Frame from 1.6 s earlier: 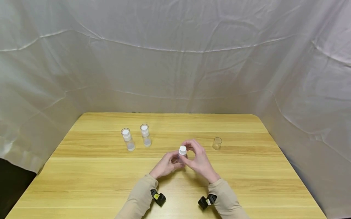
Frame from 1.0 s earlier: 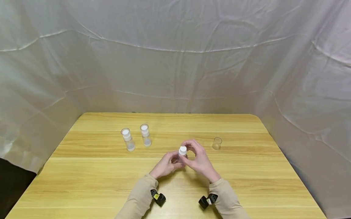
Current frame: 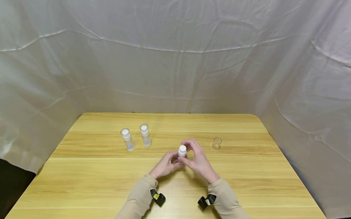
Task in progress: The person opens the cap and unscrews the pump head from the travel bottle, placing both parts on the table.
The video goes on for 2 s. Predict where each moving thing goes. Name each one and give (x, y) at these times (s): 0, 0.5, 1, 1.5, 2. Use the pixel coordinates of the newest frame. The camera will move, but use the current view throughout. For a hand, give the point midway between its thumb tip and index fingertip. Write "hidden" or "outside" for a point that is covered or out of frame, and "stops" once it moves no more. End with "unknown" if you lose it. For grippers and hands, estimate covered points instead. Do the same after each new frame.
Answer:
white pump head: (182, 151) (183, 150) (184, 148) (186, 144) (190, 140)
right hand: (181, 152) (183, 151) (184, 150) (187, 145) (191, 140)

